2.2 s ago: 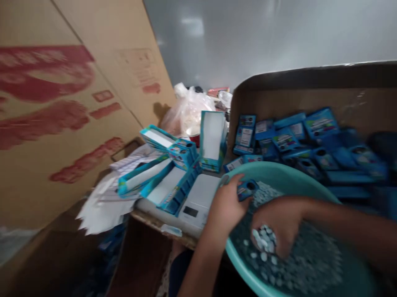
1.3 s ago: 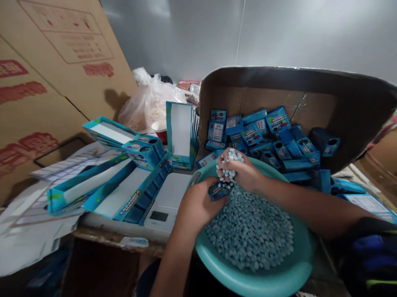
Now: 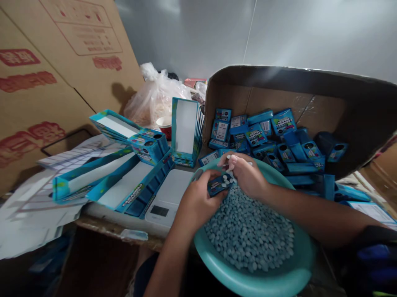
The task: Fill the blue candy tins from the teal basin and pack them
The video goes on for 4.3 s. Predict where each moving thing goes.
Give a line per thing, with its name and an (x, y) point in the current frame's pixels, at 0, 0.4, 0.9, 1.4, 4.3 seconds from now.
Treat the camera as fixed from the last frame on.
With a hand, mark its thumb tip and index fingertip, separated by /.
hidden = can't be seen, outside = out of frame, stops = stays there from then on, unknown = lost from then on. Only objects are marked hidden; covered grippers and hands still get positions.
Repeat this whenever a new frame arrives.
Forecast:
blue candy tin: (218, 186) (214, 182) (215, 177) (214, 179) (177, 179)
left hand: (225, 191)/(222, 175) (221, 187)/(213, 167) (219, 186)/(212, 166) (218, 188)/(213, 166) (184, 189)/(158, 175)
right hand: (228, 158)/(232, 170) (221, 160)/(222, 163) (212, 180)/(214, 166) (218, 179)/(214, 171) (214, 190)/(203, 185)

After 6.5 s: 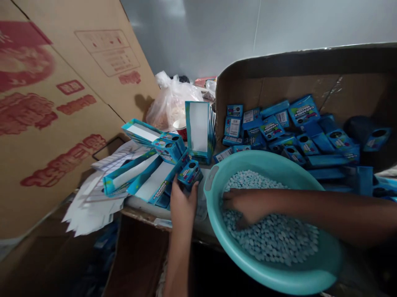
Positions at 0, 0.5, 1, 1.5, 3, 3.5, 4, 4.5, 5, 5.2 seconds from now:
right hand: (239, 229)/(222, 213) (247, 235)/(236, 230) (248, 233)/(236, 230) (241, 222)/(238, 229) unknown

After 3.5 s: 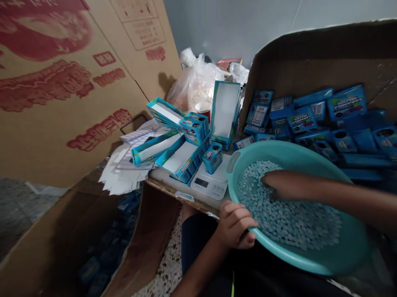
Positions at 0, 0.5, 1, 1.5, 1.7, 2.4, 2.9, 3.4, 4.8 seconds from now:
left hand: (254, 241)/(256, 225) (255, 243)/(256, 226) (252, 241)/(255, 224) (253, 244)/(254, 224) (254, 243)/(255, 224) (255, 244)/(256, 225) (253, 243)/(256, 224) (255, 243)/(256, 224) (247, 233)/(247, 224)
right hand: (273, 199)/(268, 190) (273, 197)/(267, 195) (225, 148)/(225, 152) (224, 142)/(217, 145) (228, 138)/(219, 142) (234, 139)/(225, 146) (221, 145)/(217, 153) (218, 143)/(211, 146) (253, 155)/(243, 160)

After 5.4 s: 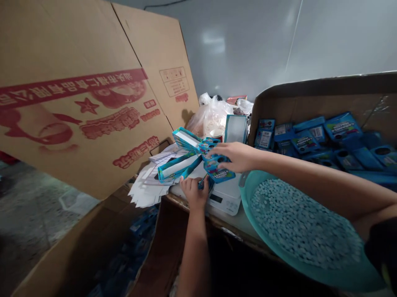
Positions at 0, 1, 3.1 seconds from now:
blue candy tin: (283, 131) hidden (264, 170)
left hand: (205, 177)/(202, 180) (203, 177)/(199, 180) (279, 181)/(260, 157)
right hand: (219, 166)/(207, 157) (259, 134)/(260, 135) (251, 221)/(252, 205)

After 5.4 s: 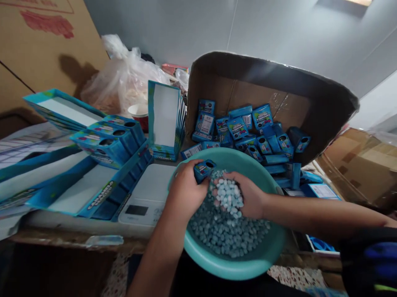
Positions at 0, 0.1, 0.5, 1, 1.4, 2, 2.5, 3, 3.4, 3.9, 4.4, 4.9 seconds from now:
blue candy tin: (204, 171) (208, 173) (214, 182) (213, 183) (215, 184) (212, 181) (207, 175) (207, 175) (207, 176) (203, 170) (204, 176) (206, 174)
handful of pale blue candies: hidden (232, 181) (239, 164) (235, 165) (234, 164) (222, 175) hidden hidden hidden hidden hidden hidden
left hand: (209, 176)/(205, 160) (214, 180)/(212, 165) (219, 190)/(223, 174) (219, 191)/(223, 174) (219, 190)/(222, 174) (216, 187)/(220, 171) (209, 181)/(211, 163) (211, 182)/(211, 165) (211, 182)/(213, 164) (208, 176)/(203, 160) (207, 179)/(209, 159) (211, 181)/(210, 164)

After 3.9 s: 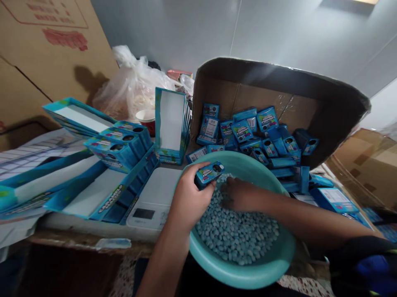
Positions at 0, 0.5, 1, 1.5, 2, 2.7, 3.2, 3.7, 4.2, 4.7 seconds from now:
blue candy tin: (209, 174) (210, 180) (212, 178) (207, 172) (216, 181) (220, 189) (215, 183) stops
handful of pale blue candies: hidden hidden hidden (220, 209) (242, 175) (236, 175) (225, 173) hidden hidden hidden
left hand: (214, 180)/(209, 163) (213, 183)/(215, 162) (217, 185)/(216, 167) (212, 176)/(203, 158) (218, 188)/(217, 168) (226, 195)/(229, 176) (221, 188)/(217, 173) (217, 185)/(220, 175) (217, 186)/(217, 180) (217, 187)/(218, 175)
right hand: (220, 207)/(222, 198) (236, 275)/(214, 231) (208, 257)/(201, 229) (204, 195)/(207, 198) (238, 159)/(237, 165) (240, 158)/(240, 165) (236, 159)/(230, 161) (220, 170)/(219, 167) (219, 168)/(217, 177) (217, 171)/(217, 167)

